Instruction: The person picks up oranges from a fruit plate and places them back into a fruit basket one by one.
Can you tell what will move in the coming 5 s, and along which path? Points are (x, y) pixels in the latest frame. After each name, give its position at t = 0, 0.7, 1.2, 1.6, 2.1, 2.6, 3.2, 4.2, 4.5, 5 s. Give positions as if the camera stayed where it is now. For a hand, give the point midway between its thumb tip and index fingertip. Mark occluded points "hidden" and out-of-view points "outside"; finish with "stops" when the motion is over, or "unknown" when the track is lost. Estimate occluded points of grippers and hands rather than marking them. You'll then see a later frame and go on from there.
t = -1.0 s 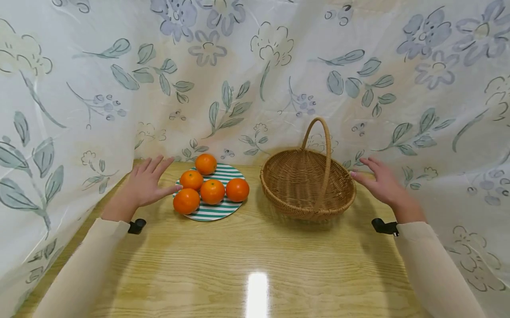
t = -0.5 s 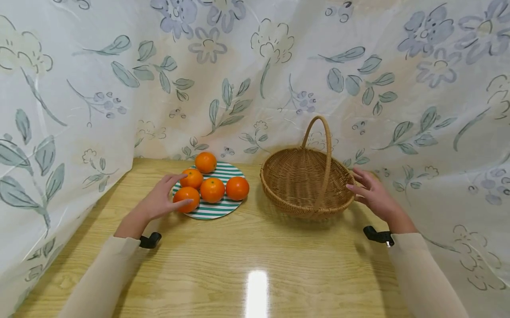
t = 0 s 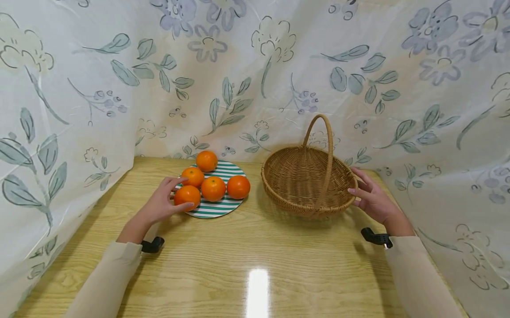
orange: (187, 198) (188, 197) (191, 188) (210, 176) (240, 165) (266, 156) (299, 154) (323, 169) (321, 173) (319, 185)
left hand: (191, 192) (191, 194) (195, 185) (213, 173) (243, 162) (270, 153) (307, 148) (322, 168) (321, 173) (322, 182)

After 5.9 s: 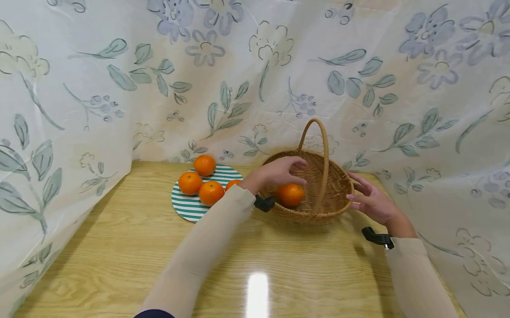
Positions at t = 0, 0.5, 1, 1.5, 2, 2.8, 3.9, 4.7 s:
orange: (190, 183) (190, 183) (190, 183) (190, 183) (190, 183) (190, 182) (214, 171) (253, 162)
left hand: (309, 175) (276, 168) (237, 177) (193, 176) (188, 177) (191, 179) (215, 169) (255, 158)

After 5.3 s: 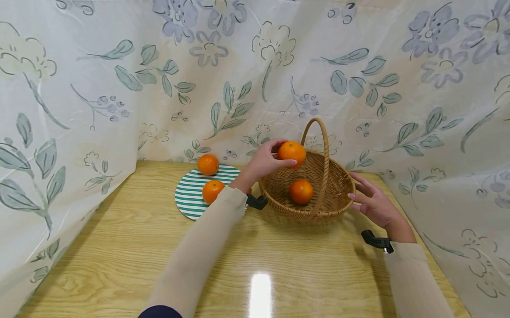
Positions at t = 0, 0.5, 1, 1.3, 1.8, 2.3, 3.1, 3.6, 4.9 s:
orange: (292, 155) (311, 155) (316, 160) (315, 167) (315, 175) (315, 175) (309, 192) stops
left hand: (294, 151) (314, 152) (321, 158) (319, 165) (320, 173) (318, 172) (294, 157) (245, 162) (215, 190)

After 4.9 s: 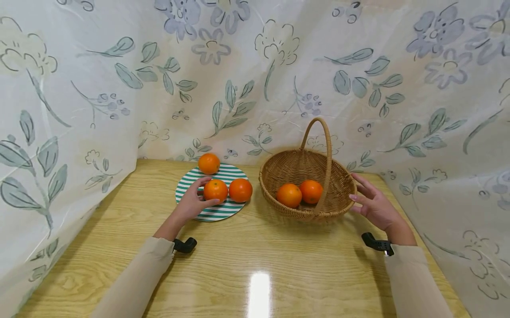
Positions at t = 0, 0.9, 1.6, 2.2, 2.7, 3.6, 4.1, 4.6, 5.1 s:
orange: (215, 192) (214, 193) (218, 186) (237, 174) (252, 166) (279, 156) (292, 152) (306, 154) (308, 163)
left hand: (216, 189) (214, 191) (220, 184) (238, 171) (254, 163) (281, 151) (295, 147) (309, 149) (313, 160)

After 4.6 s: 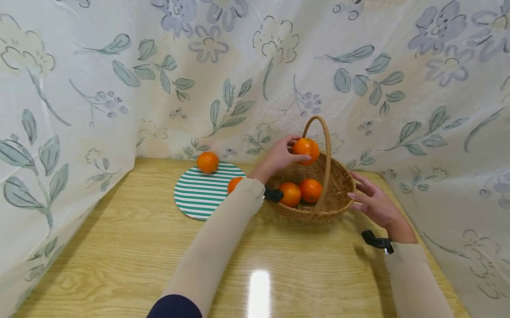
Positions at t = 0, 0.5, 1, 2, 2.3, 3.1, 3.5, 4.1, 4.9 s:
orange: (305, 152) (308, 161) (304, 167) (295, 179) stops
left hand: (309, 147) (312, 157) (308, 164) (301, 162) (283, 155) (238, 168) (235, 178) (239, 186) (243, 184)

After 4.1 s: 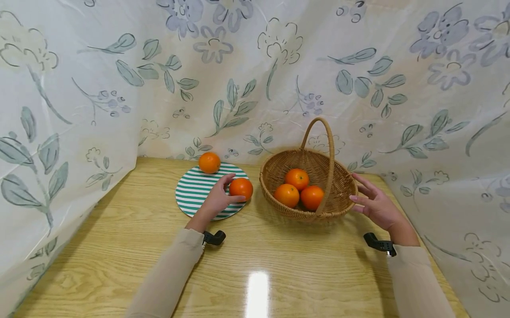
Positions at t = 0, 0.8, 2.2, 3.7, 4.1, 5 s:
orange: (241, 190) (242, 186) (273, 159) (321, 156) (328, 169) (333, 179)
left hand: (242, 186) (245, 184) (277, 155) (327, 155) (332, 167) (337, 176)

